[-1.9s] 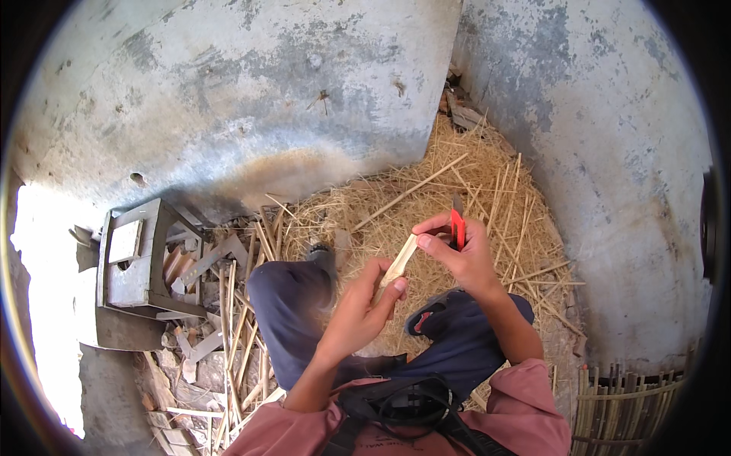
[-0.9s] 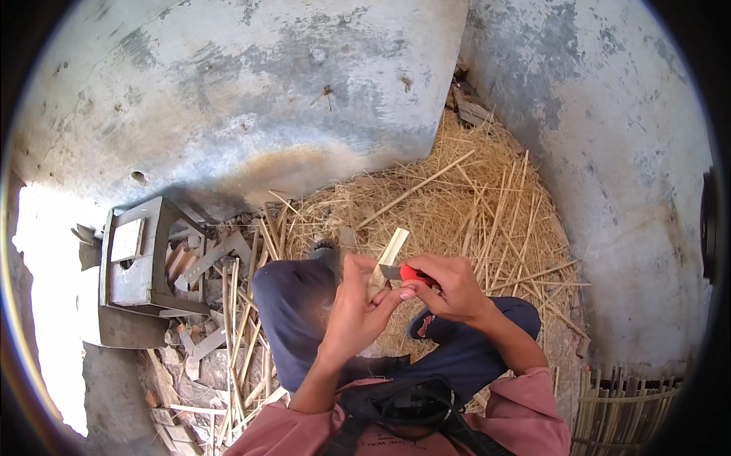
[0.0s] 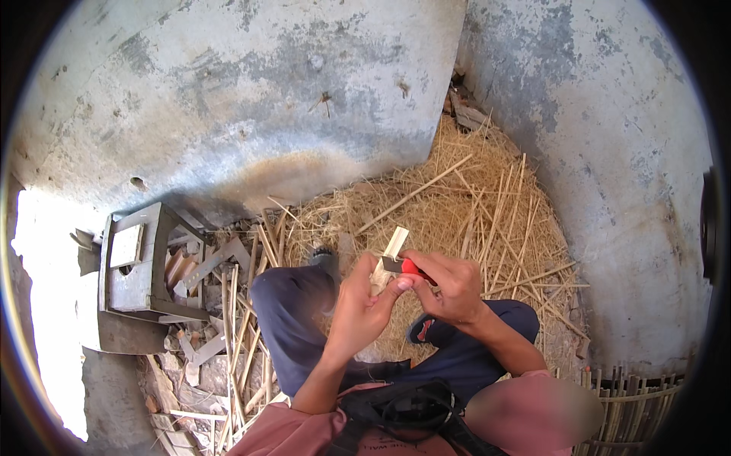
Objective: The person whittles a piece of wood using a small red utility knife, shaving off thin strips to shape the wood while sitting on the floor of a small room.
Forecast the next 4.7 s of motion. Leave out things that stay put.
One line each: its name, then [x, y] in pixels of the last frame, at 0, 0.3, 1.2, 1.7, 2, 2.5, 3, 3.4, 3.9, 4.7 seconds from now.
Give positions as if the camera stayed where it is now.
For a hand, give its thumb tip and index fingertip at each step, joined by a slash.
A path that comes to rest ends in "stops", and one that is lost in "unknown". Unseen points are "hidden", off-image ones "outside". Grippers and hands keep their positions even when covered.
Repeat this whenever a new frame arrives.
pale flat bamboo strip: [387, 256] [388, 259] [407, 264] [388, 260] [387, 253] [390, 246] [387, 241] [400, 278] [383, 257] [381, 261]
red utility knife: [411, 268] [419, 249] [451, 235] [412, 262] [409, 263] [410, 258] [409, 253] [481, 174] [438, 232] [404, 259]
left hand: [408, 277]/[384, 276] [408, 273]/[388, 271] [399, 288]/[400, 288] [395, 280]/[392, 268] [397, 275]/[388, 266] [403, 265]/[386, 268] [397, 261]/[380, 279] [402, 285]/[388, 296] [388, 274]/[387, 279] [396, 270]/[385, 278]
right hand: [405, 277]/[407, 252] [416, 252]/[420, 230] [421, 244]/[416, 239] [406, 275]/[410, 258] [403, 274]/[406, 254] [402, 270]/[406, 250] [403, 262]/[406, 244] [465, 184]/[468, 180] [429, 242]/[429, 230] [395, 270]/[400, 253]

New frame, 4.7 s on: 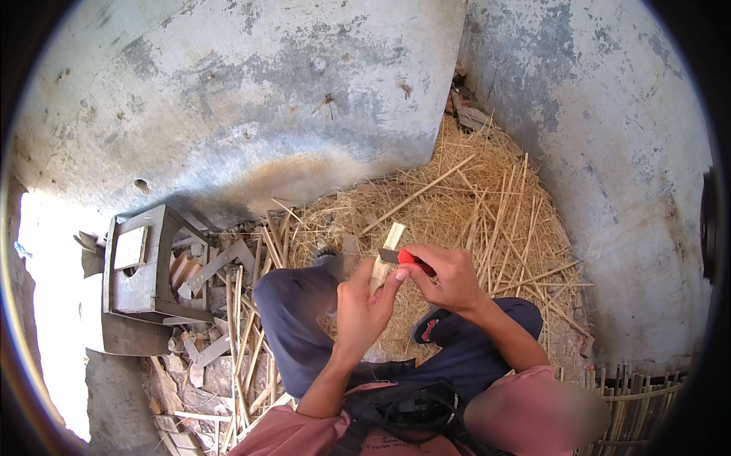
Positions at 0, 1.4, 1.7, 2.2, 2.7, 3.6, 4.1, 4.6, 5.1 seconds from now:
pale flat bamboo strip: [385, 261] [395, 287] [395, 283] [405, 272] [390, 263] [387, 258] [384, 256] [393, 287] [389, 261]
red utility knife: [408, 259] [445, 232] [446, 238] [447, 230] [427, 255] [408, 270] [406, 262] [492, 166] [409, 272]
left hand: [400, 269]/[389, 277] [392, 271]/[410, 294] [388, 272]/[406, 297] [398, 290]/[405, 287] [380, 280]/[393, 285] [415, 282]/[395, 271] [410, 272]/[400, 266] [406, 295]/[393, 296] [416, 284]/[388, 280]
right hand: [400, 270]/[404, 252] [415, 251]/[411, 243] [415, 256]/[407, 240] [419, 242]/[415, 240] [422, 263]/[408, 253] [405, 278]/[401, 259] [401, 272]/[402, 252] [481, 175]/[476, 175] [405, 279]/[403, 264]

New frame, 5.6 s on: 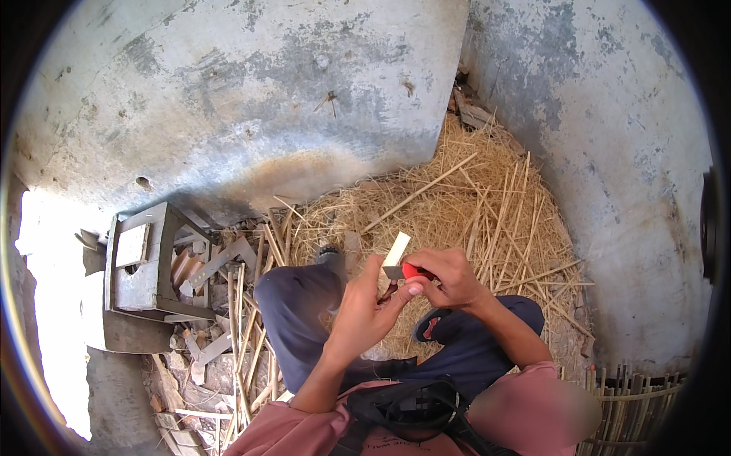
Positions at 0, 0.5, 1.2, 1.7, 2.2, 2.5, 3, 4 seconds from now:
pale flat bamboo strip: [394, 256] [394, 254] [391, 263] [395, 253] [387, 264] [397, 281] [393, 268] [391, 251]
red utility knife: [412, 271] [412, 266] [460, 215] [413, 265] [413, 256] [488, 169] [421, 262] [416, 252]
left hand: [419, 285]/[397, 268] [414, 276]/[399, 265] [412, 280]/[392, 278] [418, 278]/[395, 274] [415, 268]/[408, 261] [417, 286]/[409, 283] [422, 280]/[399, 277] [412, 260]/[398, 259]
right hand: [408, 279]/[408, 263] [408, 276]/[407, 258] [452, 222]/[450, 215] [407, 276]/[408, 257] [407, 265]/[409, 245] [481, 179]/[474, 176] [413, 273]/[415, 257] [406, 262]/[411, 240]

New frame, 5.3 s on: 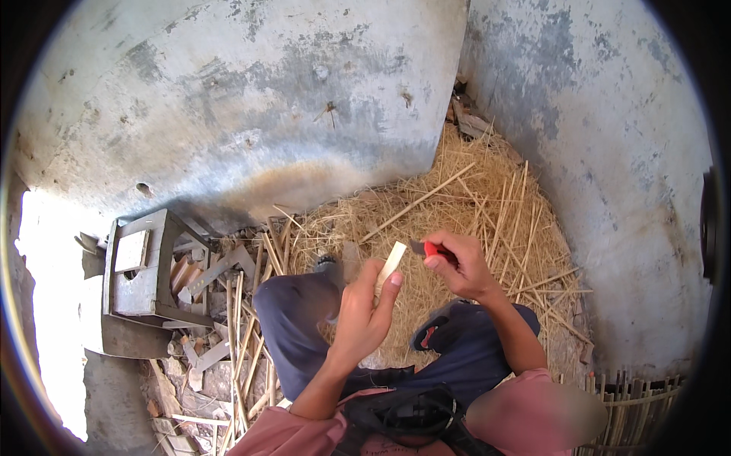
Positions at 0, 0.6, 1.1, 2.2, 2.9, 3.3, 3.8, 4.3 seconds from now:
red utility knife: [432, 250] [419, 272] [411, 279] [448, 244] [410, 275] [415, 263] [431, 257] [418, 264]
left hand: [398, 274]/[392, 277] [429, 289]/[399, 267] [424, 293]/[389, 265] [421, 287]/[392, 274] [425, 289]/[396, 274] [421, 277]/[411, 273] [417, 281]/[397, 283] [427, 280]/[399, 274]
right hand: [422, 260]/[424, 248] [411, 284]/[413, 267] [404, 293]/[405, 273] [436, 254]/[440, 239] [403, 289]/[406, 269] [407, 273]/[412, 255] [423, 264]/[427, 250] [409, 278]/[412, 256]

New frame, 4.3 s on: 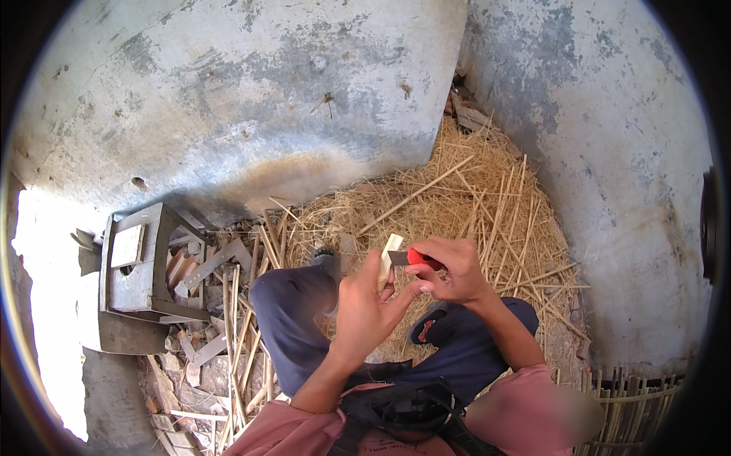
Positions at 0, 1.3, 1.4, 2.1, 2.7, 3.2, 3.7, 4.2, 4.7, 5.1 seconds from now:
red utility knife: [416, 258] [483, 180] [458, 209] [416, 258] [413, 248] [439, 228] [416, 260] [411, 253] [452, 205] [419, 255]
left hand: [425, 275]/[396, 268] [433, 280]/[403, 277] [428, 274]/[396, 274] [428, 277]/[408, 266] [418, 266]/[411, 266] [414, 272]/[393, 273] [422, 274]/[401, 263] [415, 262]/[402, 254] [409, 265]/[395, 270] [412, 269]/[399, 263]
right hand: [407, 272]/[410, 250] [470, 188]/[461, 181] [449, 218]/[441, 207] [409, 270]/[408, 250] [409, 249]/[411, 224] [431, 238]/[429, 223] [411, 271]/[409, 253] [403, 263]/[407, 244] [454, 205]/[436, 208] [411, 269]/[412, 251]

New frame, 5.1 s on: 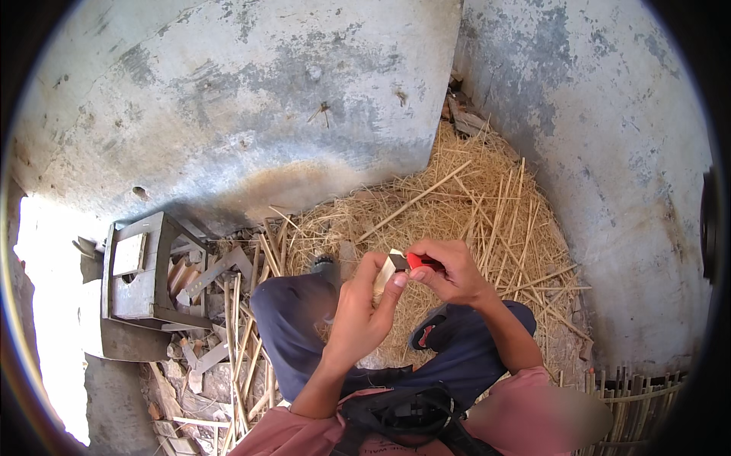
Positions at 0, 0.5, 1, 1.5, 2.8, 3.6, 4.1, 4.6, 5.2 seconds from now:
pale flat bamboo strip: [384, 274] [383, 269] [382, 264] [386, 268] [374, 269] [378, 265] [378, 265] [378, 267] [381, 255]
red utility knife: [415, 262] [405, 270] [403, 262] [434, 211] [417, 253] [399, 274] [396, 276] [392, 279] [392, 269]
left hand: [407, 276]/[394, 270] [419, 290]/[386, 272] [416, 276]/[389, 273] [410, 280]/[395, 272] [376, 286]/[377, 279] [382, 289]/[376, 273] [393, 292]/[372, 273] [393, 291]/[377, 273] [391, 276]/[372, 276]
right hand: [406, 276]/[407, 258] [398, 284]/[402, 264] [401, 273]/[402, 255] [434, 222]/[434, 212] [421, 254]/[413, 263] [395, 288]/[394, 269] [394, 287]/[392, 269] [391, 290]/[389, 273] [391, 279]/[390, 263]

